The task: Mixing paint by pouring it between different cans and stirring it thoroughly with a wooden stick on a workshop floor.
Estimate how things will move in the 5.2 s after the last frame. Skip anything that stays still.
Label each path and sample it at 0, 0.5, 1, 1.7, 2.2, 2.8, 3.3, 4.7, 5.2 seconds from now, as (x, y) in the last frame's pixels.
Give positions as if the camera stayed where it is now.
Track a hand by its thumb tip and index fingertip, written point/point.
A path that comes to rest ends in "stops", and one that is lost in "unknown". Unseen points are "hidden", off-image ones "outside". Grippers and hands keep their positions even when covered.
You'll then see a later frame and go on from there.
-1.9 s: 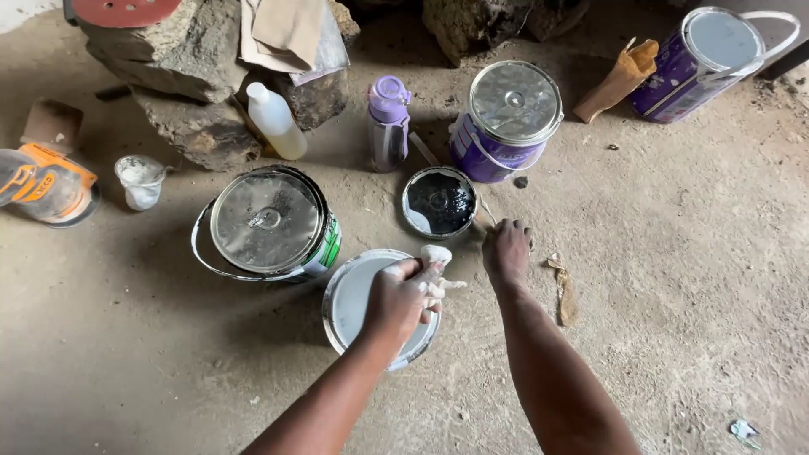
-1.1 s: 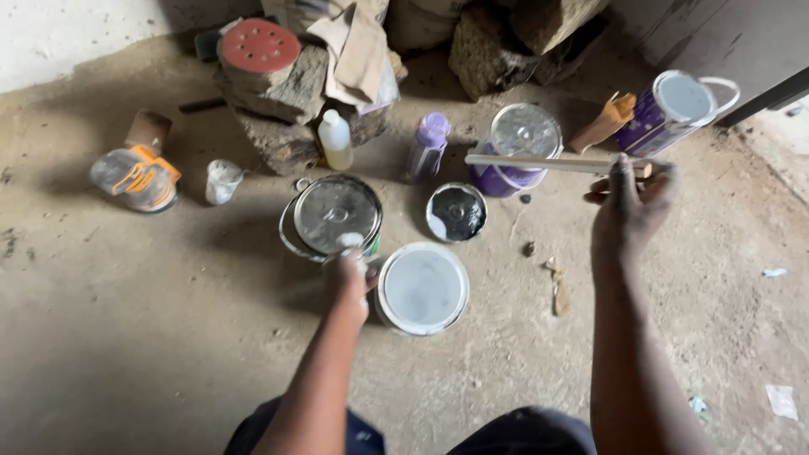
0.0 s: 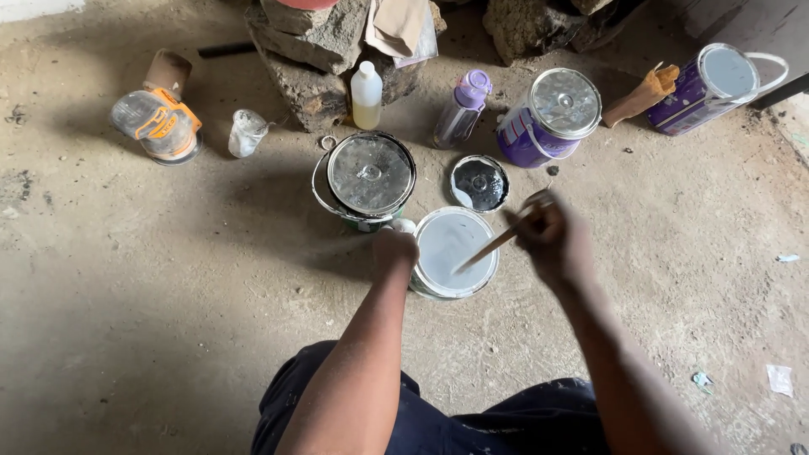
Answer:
open green and white paint can: (453, 254) (455, 254) (454, 254) (454, 255) (453, 253) (453, 252) (460, 243) (491, 259) (484, 256)
wooden stirring stick: (502, 238) (465, 254) (477, 261) (471, 232) (473, 232) (491, 241) (506, 257) (525, 306) (526, 287)
left hand: (402, 237)/(403, 242) (404, 244)/(399, 251) (407, 246)/(402, 255) (404, 251)/(399, 262) (410, 273)/(398, 267) (400, 262)/(402, 253) (414, 248)/(417, 251) (457, 261)/(447, 245) (439, 255)/(428, 242)
right hand: (503, 213)/(524, 217) (453, 256)/(448, 245) (481, 256)/(476, 259) (475, 238)/(469, 237) (472, 236)/(468, 232) (489, 244)/(487, 245) (507, 259)/(501, 257) (528, 302)/(522, 305) (525, 289)/(518, 282)

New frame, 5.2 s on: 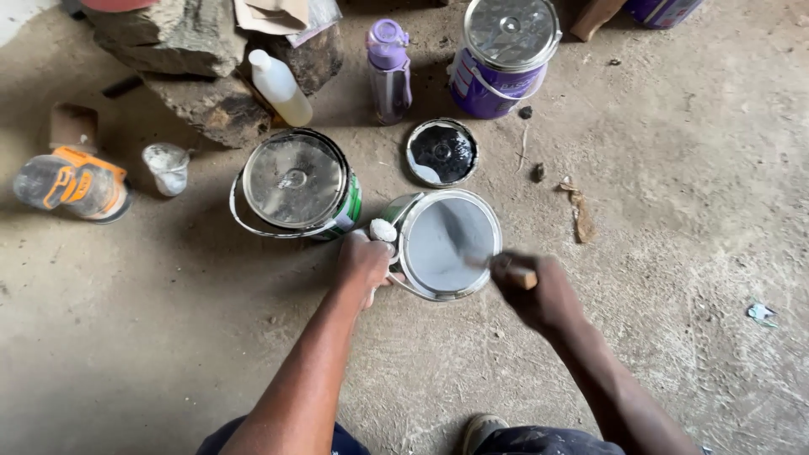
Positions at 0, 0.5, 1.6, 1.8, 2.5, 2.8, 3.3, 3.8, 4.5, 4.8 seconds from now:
open green and white paint can: (442, 241) (444, 237) (453, 242) (455, 242) (451, 237) (450, 236) (456, 235) (460, 241) (467, 242) (469, 242)
wooden stirring stick: (496, 268) (510, 251) (499, 287) (498, 290) (501, 278) (484, 278) (513, 266) (533, 266) (512, 298) (515, 301)
left hand: (389, 253)/(381, 239) (403, 241)/(390, 236) (410, 247)/(407, 240) (409, 245)/(407, 235) (413, 243)/(406, 237) (410, 242)/(403, 235) (417, 241)/(410, 235) (421, 247)/(421, 236) (418, 254)/(435, 249) (425, 251)/(437, 247)
right hand: (493, 272)/(486, 264) (503, 252)/(496, 251) (509, 281)/(501, 281) (508, 285)/(498, 282) (495, 281)/(486, 269) (485, 284)/(473, 273) (514, 276)/(507, 274) (530, 262)/(522, 271) (524, 305)/(513, 296) (550, 306)/(522, 307)

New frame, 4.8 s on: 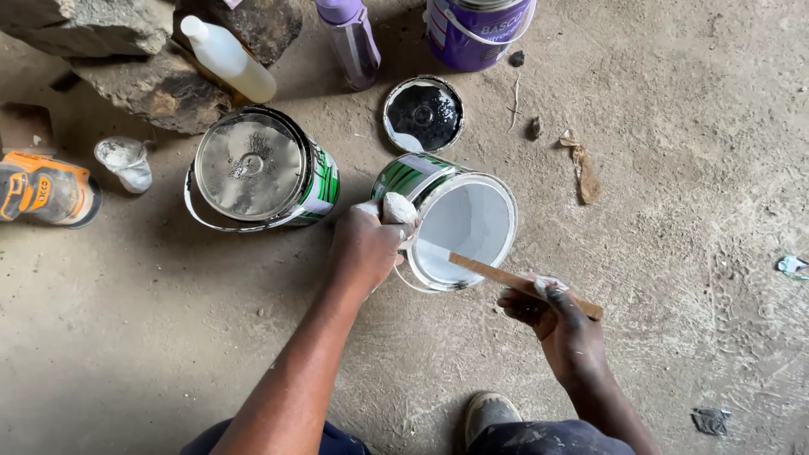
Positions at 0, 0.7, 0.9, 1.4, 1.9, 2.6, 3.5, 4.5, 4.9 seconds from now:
wooden stirring stick: (508, 279) (530, 283) (503, 278) (515, 264) (520, 256) (508, 238) (502, 263) (507, 285) (530, 284)
left hand: (400, 236)/(415, 230) (405, 230)/(413, 220) (397, 240)/(408, 250) (409, 226)/(413, 232) (399, 231)/(411, 242) (408, 231)/(406, 220) (395, 222)/(383, 216) (396, 242)/(409, 227) (426, 242)/(430, 238)
right hand: (547, 283)/(517, 286) (562, 309)/(550, 286) (512, 284)/(501, 271) (529, 272)/(511, 259) (520, 271)/(510, 255) (504, 238)/(497, 233) (523, 268)/(515, 259) (509, 294)/(498, 280) (559, 291)/(535, 290)

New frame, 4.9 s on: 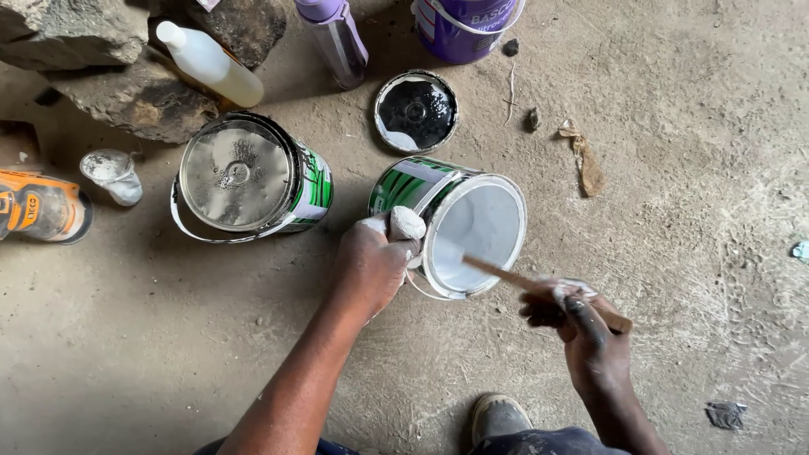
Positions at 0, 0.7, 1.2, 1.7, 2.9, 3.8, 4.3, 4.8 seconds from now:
open green and white paint can: (450, 226) (447, 222) (446, 219) (443, 219) (439, 214) (434, 214) (402, 237) (508, 278)
wooden stirring stick: (531, 286) (532, 269) (532, 274) (530, 285) (620, 266) (476, 247) (437, 292) (656, 449)
left hand: (420, 247)/(424, 243) (412, 230)/(410, 227) (396, 236)/(407, 227) (383, 235)/(402, 223) (385, 226)/(399, 226) (379, 235)/(376, 250) (366, 301)/(372, 299) (402, 443)/(418, 379)
right hand: (561, 292)/(536, 291) (590, 291)/(566, 286) (560, 295)/(547, 280) (559, 316)/(545, 290) (678, 260)/(644, 277) (476, 244)/(471, 238) (422, 295)/(424, 290) outside

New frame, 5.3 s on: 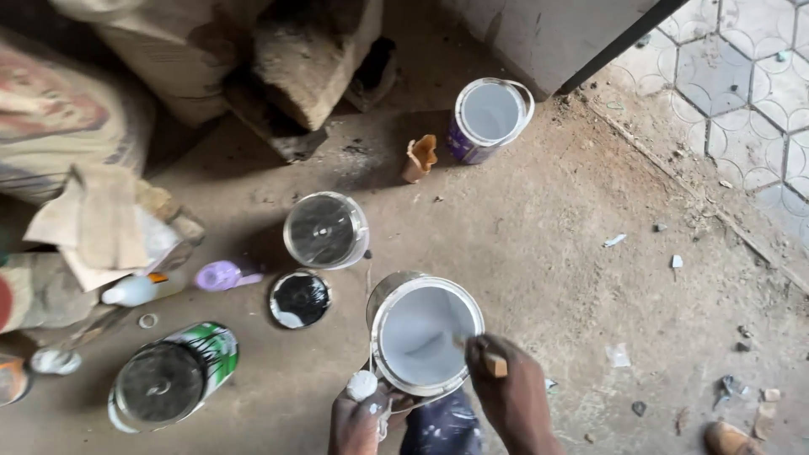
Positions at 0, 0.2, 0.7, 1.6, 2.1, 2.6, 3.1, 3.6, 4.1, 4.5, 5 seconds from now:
open green and white paint can: (425, 334) (472, 272) (463, 216) (425, 278) (344, 372) outside outside outside outside (274, 446) (295, 444)
wooden stirring stick: (478, 354) (502, 296) (492, 204) (449, 266) (368, 353) outside outside outside outside outside outside
open purple paint can: (488, 120) (488, 120) (488, 120) (482, 173) (440, 275) (361, 385) stops
left hand: (389, 387)/(396, 378) (435, 334)/(441, 326) (443, 255)/(439, 248) (413, 314)/(409, 309) (326, 432)/(328, 417) outside outside outside outside outside outside/(237, 428)
right hand: (468, 346)/(467, 354) (492, 299)/(480, 291) (536, 150)/(540, 146) (504, 203)/(503, 187) (468, 328)/(458, 322) (366, 440)/(378, 438) outside outside outside outside outside

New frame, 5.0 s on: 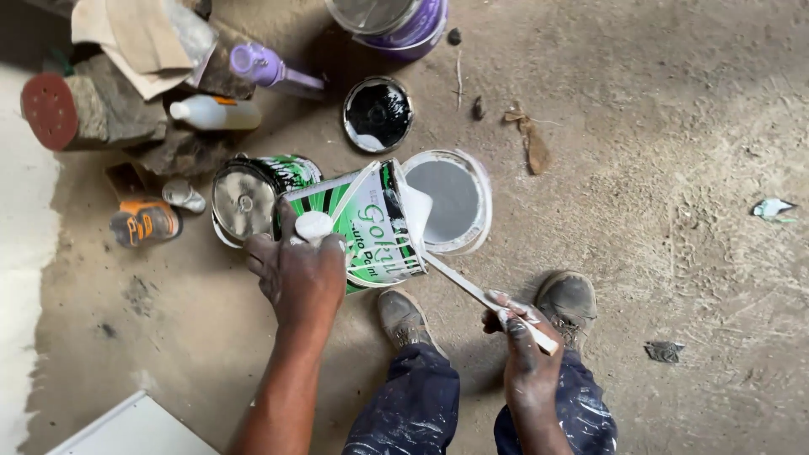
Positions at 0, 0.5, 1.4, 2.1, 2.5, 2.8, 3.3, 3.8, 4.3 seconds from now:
open green and white paint can: (354, 227) (364, 213) (369, 211) (378, 229) (369, 227) (384, 219) (377, 223) (383, 232) (390, 228)
wooden stirring stick: (480, 294) (481, 300) (521, 277) (526, 279) (525, 293) (522, 295) (524, 289) (532, 294) (510, 273)
left hand: (333, 241)/(283, 204) (347, 214)/(286, 159) (352, 201)/(298, 147) (340, 190)/(331, 213) (341, 184)/(328, 208) (368, 176)/(342, 184) (372, 167)/(328, 155) (366, 181)/(344, 205) (363, 209)/(328, 175)
right hand: (508, 314)/(494, 296) (494, 310)/(477, 291) (568, 309)/(545, 290) (561, 307)/(545, 291) (562, 307)/(540, 300) (552, 305)/(534, 300) (550, 297)/(533, 292) (568, 303)/(542, 300) (542, 288)/(524, 291)

